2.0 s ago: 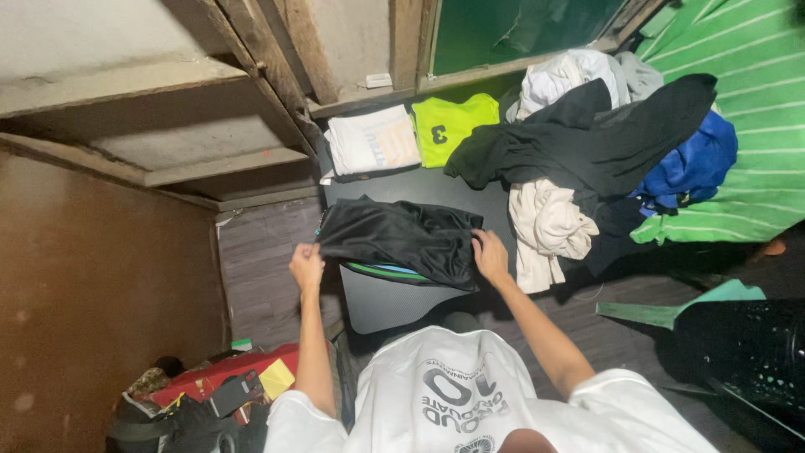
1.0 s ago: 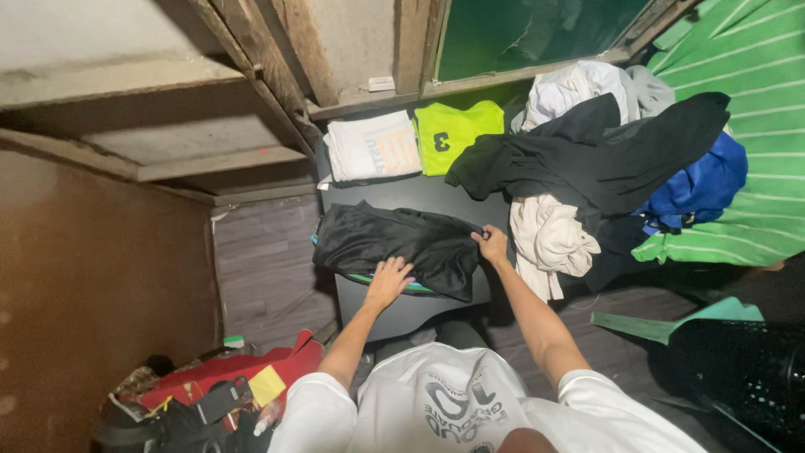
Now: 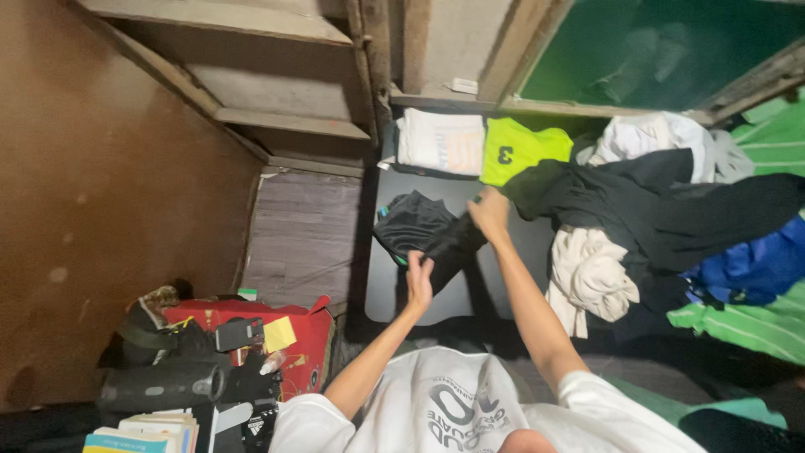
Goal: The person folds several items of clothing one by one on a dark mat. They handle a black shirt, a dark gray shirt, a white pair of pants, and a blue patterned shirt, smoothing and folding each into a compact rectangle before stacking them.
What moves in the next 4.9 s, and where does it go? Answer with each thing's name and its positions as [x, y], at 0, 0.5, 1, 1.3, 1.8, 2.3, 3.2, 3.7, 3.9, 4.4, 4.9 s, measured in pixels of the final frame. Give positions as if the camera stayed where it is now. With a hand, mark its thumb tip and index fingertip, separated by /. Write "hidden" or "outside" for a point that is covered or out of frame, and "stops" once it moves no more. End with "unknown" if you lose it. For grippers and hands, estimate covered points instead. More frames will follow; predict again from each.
black shorts with green and blue stripes: [428, 235] [409, 225] [449, 242] [530, 181] [556, 156] [549, 144] [548, 154] stops
black T-shirt: [648, 208] [648, 208] [648, 208] [648, 208] [648, 208] [700, 217] [730, 215] [723, 155] [754, 182] [549, 145] [503, 160]
left hand: [429, 261]/[424, 257] [394, 230]/[375, 245] [432, 221]/[416, 220] [514, 149]/[495, 142] [546, 168]/[542, 137] [556, 200]/[569, 157] [618, 160]/[606, 123] [733, 117]/[746, 73] [635, 92]/[643, 74] outside [513, 107]/[545, 18]
right hand: [471, 200]/[483, 195] [422, 204]/[448, 195] [475, 239]/[479, 236] [560, 182]/[563, 179] [579, 208]/[599, 185] outside outside outside outside [747, 92]/[748, 97] [666, 88]/[663, 63]

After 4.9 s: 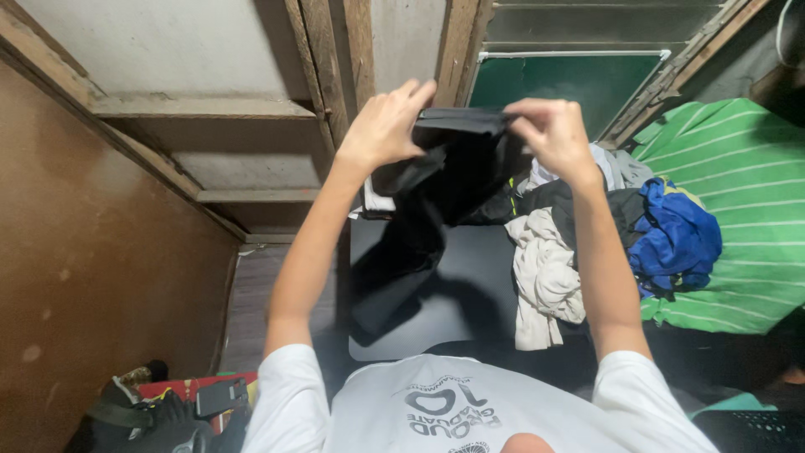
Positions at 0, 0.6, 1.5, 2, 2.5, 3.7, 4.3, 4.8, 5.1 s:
black T-shirt: [434, 195] [462, 157] [448, 246] [455, 319] [440, 308] [422, 308] stops
left hand: [424, 151]/[426, 94] [338, 104]/[351, 91] [300, 244]/[286, 239] [326, 230]/[315, 221] [370, 233]/[362, 226] [516, 254]/[496, 249] [501, 260]/[502, 247] [499, 243]/[500, 238] [508, 259]/[508, 245]
right hand: [514, 123]/[507, 109] [561, 118]/[588, 112] [635, 245]/[653, 247] [610, 239]/[616, 245] [517, 260]/[521, 244] [508, 262]/[515, 258] [506, 302]/[504, 290] [504, 303]/[502, 296] [504, 305]/[502, 296]

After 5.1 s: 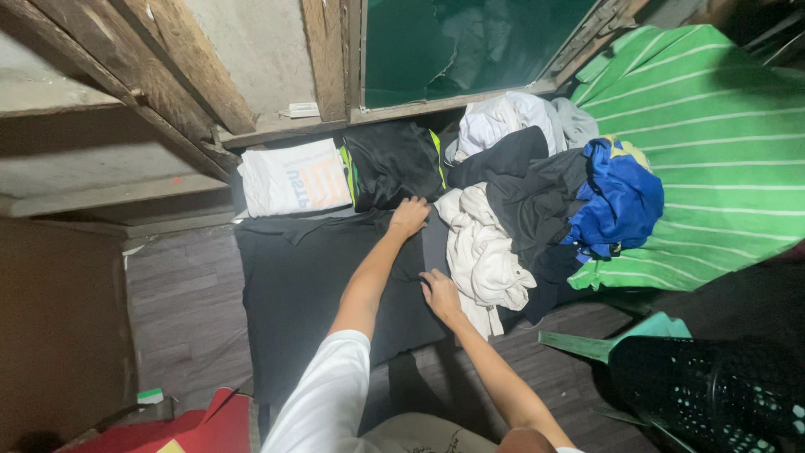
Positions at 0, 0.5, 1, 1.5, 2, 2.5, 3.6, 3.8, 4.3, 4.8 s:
black T-shirt: [333, 287] [331, 287] [323, 292] [314, 286] [326, 285] [325, 292] [338, 298] [341, 304] [330, 292] [313, 299]
left hand: [427, 226]/[426, 210] [412, 197]/[402, 199] [210, 265]/[239, 278] [189, 276]/[184, 277] [267, 296]/[267, 279] [284, 302]/[266, 283] [433, 225]/[425, 210] [429, 213]/[428, 207] [298, 202]/[301, 205] [296, 222]/[277, 212]
right hand: [423, 285]/[421, 275] [413, 279]/[417, 273] [263, 230]/[269, 230] [211, 220]/[211, 217] [229, 267]/[238, 233] [285, 227]/[290, 225] [417, 347]/[428, 330] [426, 355]/[440, 337] [339, 398]/[338, 345] [317, 410]/[333, 403]

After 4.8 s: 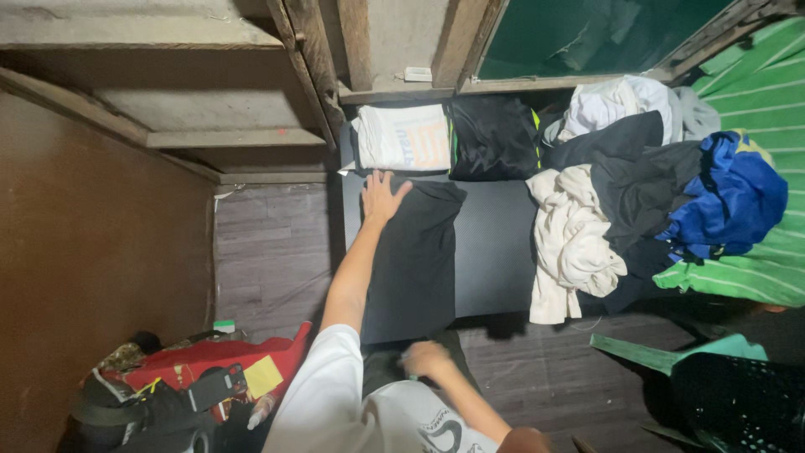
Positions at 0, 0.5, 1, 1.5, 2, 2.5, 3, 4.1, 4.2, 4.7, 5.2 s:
black T-shirt: [413, 262] [417, 263] [445, 274] [470, 246] [481, 247] [481, 247] [466, 259] [428, 246] [427, 245] [414, 256] [417, 255]
left hand: [408, 185]/[390, 173] [383, 183]/[371, 177] [337, 227]/[320, 224] [358, 180]/[348, 187] [396, 215]/[382, 210] [431, 284]/[430, 276] [460, 271]/[456, 258] [385, 262]/[387, 253] [377, 272]/[379, 265] [379, 221]/[372, 213] [380, 212]/[376, 198]
right hand: [404, 366]/[416, 363] [447, 330]/[453, 323] [535, 299]/[554, 288] [598, 242]/[610, 250] [609, 243]/[627, 240] [619, 238]/[629, 239] [583, 219]/[588, 215] [471, 291]/[471, 281] [471, 297]/[468, 289] [467, 228]/[464, 216] [475, 223]/[479, 221]

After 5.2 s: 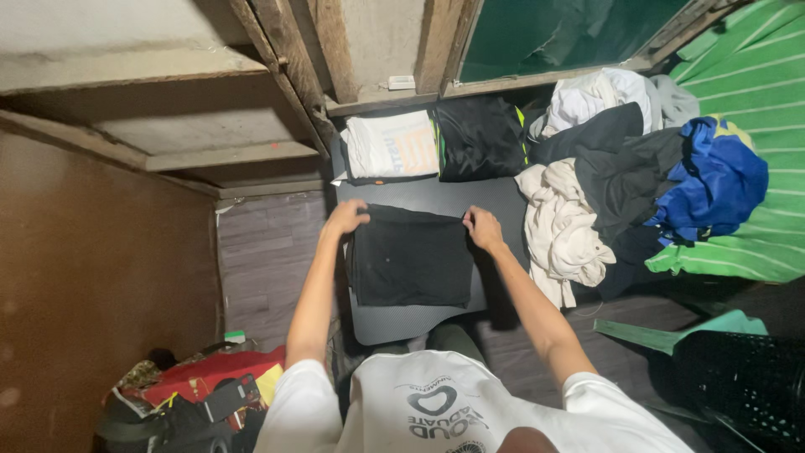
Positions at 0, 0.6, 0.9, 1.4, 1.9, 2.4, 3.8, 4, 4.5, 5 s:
black T-shirt: [410, 257] [416, 254] [413, 252] [412, 253] [416, 254] [434, 268] [433, 212] [423, 248] [426, 277] [419, 253]
left hand: [371, 218]/[367, 205] [369, 268]/[356, 267] [364, 258]/[353, 258] [371, 280]/[353, 264] [369, 263]/[357, 259] [372, 275]/[363, 263] [392, 255]/[399, 238] [394, 309]/[406, 293] [400, 304]/[395, 296] [404, 267]/[372, 266]
right hand: [464, 223]/[468, 220] [449, 300]/[468, 288] [455, 309]/[460, 301] [457, 306]/[470, 305] [461, 296]/[471, 297] [464, 316]/[472, 314] [493, 208]/[490, 203] [479, 279]/[474, 277] [484, 311]/[485, 303] [447, 248]/[469, 248]

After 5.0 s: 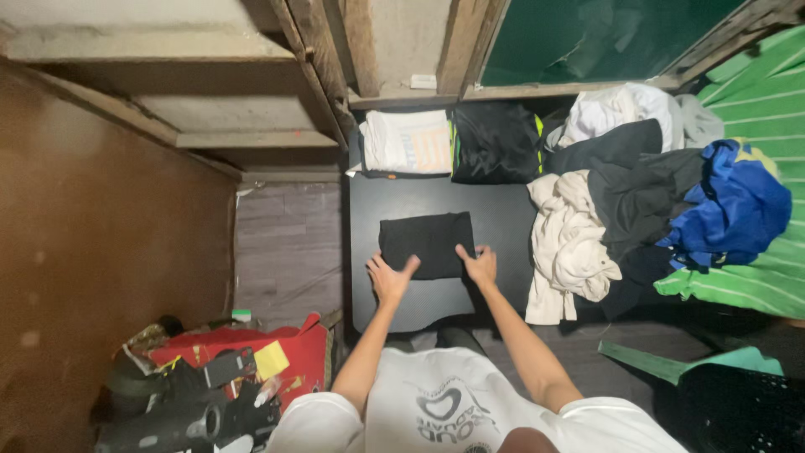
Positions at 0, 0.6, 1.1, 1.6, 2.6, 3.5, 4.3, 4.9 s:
black T-shirt: [426, 245] [432, 243] [407, 110] [411, 131] [408, 128] [408, 128] hidden hidden
dark gray shirt: [642, 195] [642, 195] [642, 195] [642, 195] [702, 190] [534, 115] [450, 169] [467, 150]
left hand: [411, 257]/[379, 253] [405, 247]/[395, 250] [363, 125]/[352, 120] [383, 134]/[367, 109] [631, 187]/[626, 210] [496, 45]/[533, 49] outside [437, 72]/outside
right hand: [455, 244]/[477, 246] [464, 245]/[475, 242] [458, 130]/[466, 124] [470, 177]/[470, 174] [801, 168]/[795, 173] [604, 147]/[597, 136] [690, 139]/[691, 133] [511, 151]/[525, 106]

